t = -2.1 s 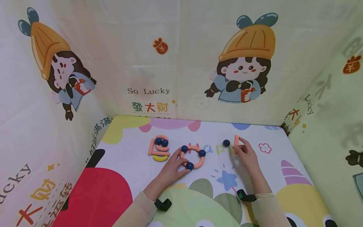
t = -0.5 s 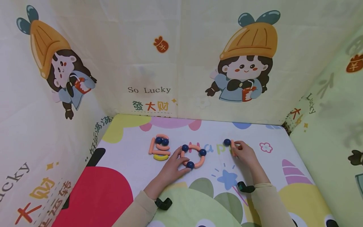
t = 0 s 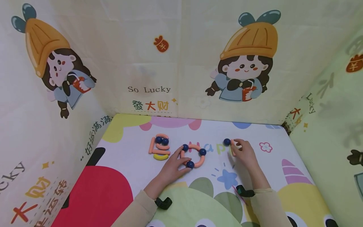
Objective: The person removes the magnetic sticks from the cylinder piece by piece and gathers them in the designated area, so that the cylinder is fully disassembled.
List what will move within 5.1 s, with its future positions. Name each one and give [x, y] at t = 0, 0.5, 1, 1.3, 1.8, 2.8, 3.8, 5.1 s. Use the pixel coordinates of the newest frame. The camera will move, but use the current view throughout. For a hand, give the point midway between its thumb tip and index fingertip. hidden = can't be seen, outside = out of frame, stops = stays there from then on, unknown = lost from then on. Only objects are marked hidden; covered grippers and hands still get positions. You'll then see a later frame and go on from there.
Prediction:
right hand: [234, 144] [211, 155] [197, 166] [195, 167] [195, 167] [200, 164] [203, 160] [208, 163]

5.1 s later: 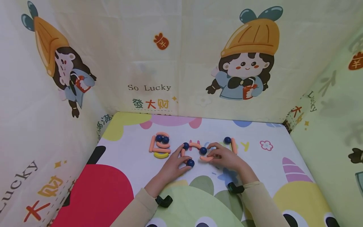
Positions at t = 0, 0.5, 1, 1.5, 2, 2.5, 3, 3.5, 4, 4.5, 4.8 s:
curved pink magnetic stick: [206, 159] [213, 155] [230, 147] [243, 147] stops
right hand: [209, 162] [217, 157] [234, 151] [246, 148] [245, 151] [245, 150] [235, 145] [212, 150] [202, 153] stops

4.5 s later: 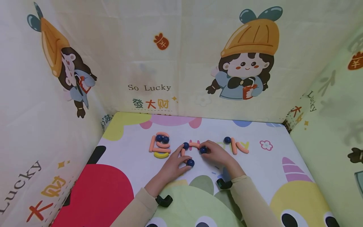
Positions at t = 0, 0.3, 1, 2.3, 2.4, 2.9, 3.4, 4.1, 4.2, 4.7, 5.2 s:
dark blue magnetic ball: [203, 149] [203, 149] [206, 149] [233, 139] [236, 138] [243, 140] stops
right hand: [200, 152] [200, 152] [203, 152] [232, 139] [235, 138] [243, 140] [243, 142] [244, 141] [245, 140] [230, 138] [208, 142]

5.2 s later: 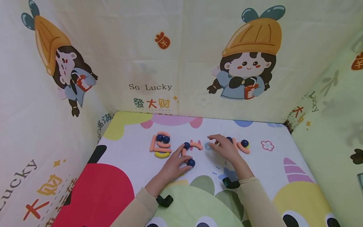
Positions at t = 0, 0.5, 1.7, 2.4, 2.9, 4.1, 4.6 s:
curved pink magnetic stick: [196, 144] [196, 144] [195, 145] [212, 144] [225, 146] stops
right hand: [209, 142] [196, 145] [192, 146] [209, 145] [223, 147] [224, 146] [210, 145]

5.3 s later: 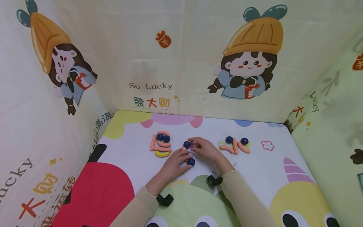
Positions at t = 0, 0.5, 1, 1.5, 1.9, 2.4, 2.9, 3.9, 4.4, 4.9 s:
dark blue magnetic ball: [187, 145] [187, 145] [187, 145] [190, 142] [196, 140] [210, 138] [222, 140] stops
right hand: [189, 145] [185, 145] [185, 145] [188, 142] [195, 140] [210, 139] [222, 140] [222, 142] [222, 142] [215, 141]

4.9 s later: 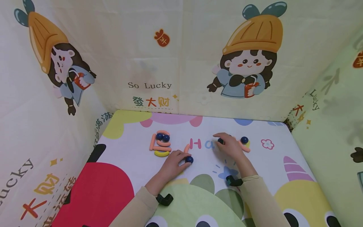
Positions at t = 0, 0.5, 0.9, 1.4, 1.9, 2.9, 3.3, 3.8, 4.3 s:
curved pink magnetic stick: [187, 149] [187, 150] [186, 150] [187, 150] [188, 150] [215, 150] [226, 152] [225, 154] [225, 155]
right hand: [215, 140] [194, 145] [187, 148] [187, 149] [188, 150] [215, 151] [225, 152] [225, 155] [226, 156]

